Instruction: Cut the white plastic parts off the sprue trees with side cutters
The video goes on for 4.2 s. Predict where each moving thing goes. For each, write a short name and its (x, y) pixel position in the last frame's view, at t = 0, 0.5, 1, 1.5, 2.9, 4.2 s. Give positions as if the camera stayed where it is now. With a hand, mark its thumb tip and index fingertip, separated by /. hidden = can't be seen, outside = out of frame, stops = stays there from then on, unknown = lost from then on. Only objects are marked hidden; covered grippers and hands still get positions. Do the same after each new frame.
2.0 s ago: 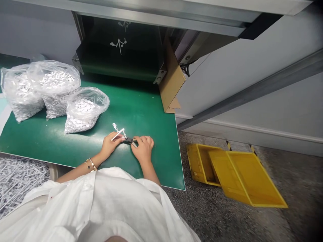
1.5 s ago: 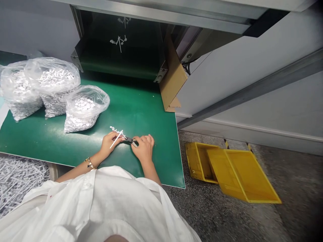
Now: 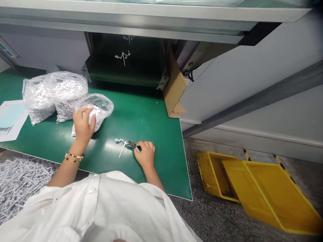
black-handled side cutters: (133, 145) (140, 142) (131, 145) stops
white plastic sprue tree: (124, 145) (121, 130) (129, 134) (129, 134) (129, 136) (121, 125)
left hand: (99, 118)/(98, 110) (119, 137)/(119, 136) (124, 140)/(126, 139) stops

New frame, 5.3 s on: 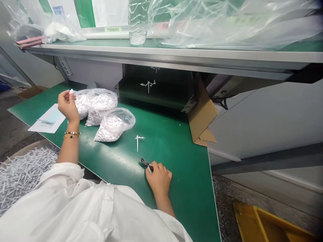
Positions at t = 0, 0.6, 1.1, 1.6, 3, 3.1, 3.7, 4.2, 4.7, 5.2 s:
black-handled side cutters: (146, 165) (147, 164) (150, 169) (151, 170) (149, 168) (149, 169) (146, 168) (153, 165) (149, 166) (148, 167)
white plastic sprue tree: (138, 141) (138, 141) (132, 151) (35, 161) hidden hidden hidden hidden hidden hidden
white plastic sprue tree: (148, 85) (148, 85) (148, 85) (148, 85) (148, 85) (148, 85) (148, 90) (161, 132) (150, 153) (149, 155)
small white plastic part: hidden hidden hidden hidden hidden hidden hidden (150, 129) (141, 159) (140, 159)
left hand: (72, 95)/(71, 93) (129, 136)/(133, 131) (127, 151)/(133, 147) (35, 159)/(37, 156) (116, 155)/(121, 152) (131, 158)/(137, 157) (141, 91)/(143, 90) (152, 129)/(151, 127) (143, 160)/(142, 157) (141, 159)/(142, 157)

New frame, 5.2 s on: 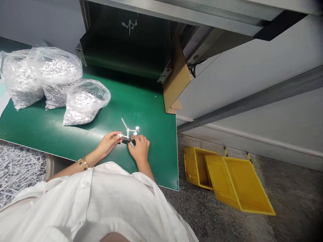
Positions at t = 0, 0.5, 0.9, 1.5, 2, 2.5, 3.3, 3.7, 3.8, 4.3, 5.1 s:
black-handled side cutters: (128, 141) (129, 141) (129, 141) (127, 141) (127, 141) (130, 142) (129, 143) (127, 144) (131, 142) (142, 141) (127, 139)
white plastic sprue tree: (128, 130) (128, 131) (128, 131) (129, 133) (128, 133) (127, 134) (123, 136) (123, 136) (123, 136) (124, 137) (115, 128)
small white plastic part: (120, 136) (120, 136) (120, 137) (119, 137) (118, 137) (117, 135) outside (21, 83) hidden hidden hidden
left hand: (120, 136)/(121, 134) (121, 136)/(121, 134) (122, 137)/(122, 135) (120, 137)/(121, 135) (120, 138)/(120, 135) (118, 135)/(119, 132) outside (28, 80)/(25, 75) (57, 93)/(58, 89) (124, 134)/(130, 133) (119, 132)/(119, 131)
right hand: (130, 142)/(131, 138) (130, 142)/(130, 137) (131, 142)/(131, 140) (130, 142)/(131, 142) (129, 142)/(131, 141) (131, 143)/(131, 145) (131, 143)/(130, 144) (129, 143)/(129, 144) (132, 142)/(132, 143) (140, 140)/(139, 143) (130, 141)/(131, 140)

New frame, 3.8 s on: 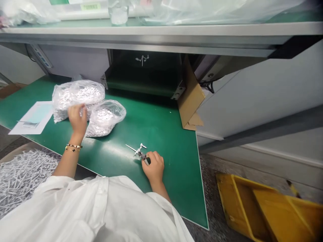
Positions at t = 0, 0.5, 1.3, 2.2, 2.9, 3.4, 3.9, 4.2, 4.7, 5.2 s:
black-handled side cutters: (144, 158) (156, 158) (141, 155) (140, 155) (140, 157) (143, 157) (141, 157) (142, 157) (142, 157) (144, 156)
white plastic sprue tree: (137, 150) (138, 152) (129, 142) (131, 148) (132, 149) (136, 150) (132, 153) stops
left hand: (86, 111)/(87, 108) (138, 149)/(144, 149) (133, 147)/(133, 146) (135, 150)/(135, 153) (135, 152)/(136, 152) (135, 152)/(135, 150) (130, 147)/(131, 145) (134, 152)/(135, 152) (135, 153)/(135, 153) (114, 126)/(114, 125)
right hand: (146, 158)/(145, 159) (154, 157)/(153, 160) (144, 158)/(145, 156) (144, 158)/(144, 157) (143, 159)/(144, 160) (145, 159)/(145, 161) (144, 159)/(144, 159) (144, 159)/(144, 158) (144, 159)/(143, 160) (146, 159)/(146, 161)

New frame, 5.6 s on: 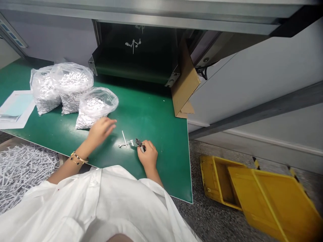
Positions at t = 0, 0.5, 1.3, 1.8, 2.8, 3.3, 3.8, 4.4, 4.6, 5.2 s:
black-handled side cutters: (140, 145) (140, 145) (141, 144) (141, 144) (140, 145) (144, 146) (140, 147) (137, 148) stops
white plastic sprue tree: (126, 143) (128, 142) (123, 132) (127, 128) (128, 139) (129, 141) (132, 147) (132, 151) stops
left hand: (113, 126)/(115, 123) (131, 148)/(131, 138) (117, 139)/(122, 134) (133, 139)/(133, 128) (120, 140)/(122, 135) (122, 139)/(122, 138) (125, 143)/(126, 139) (125, 144)/(127, 142) (127, 146)/(128, 144) (127, 146)/(129, 143)

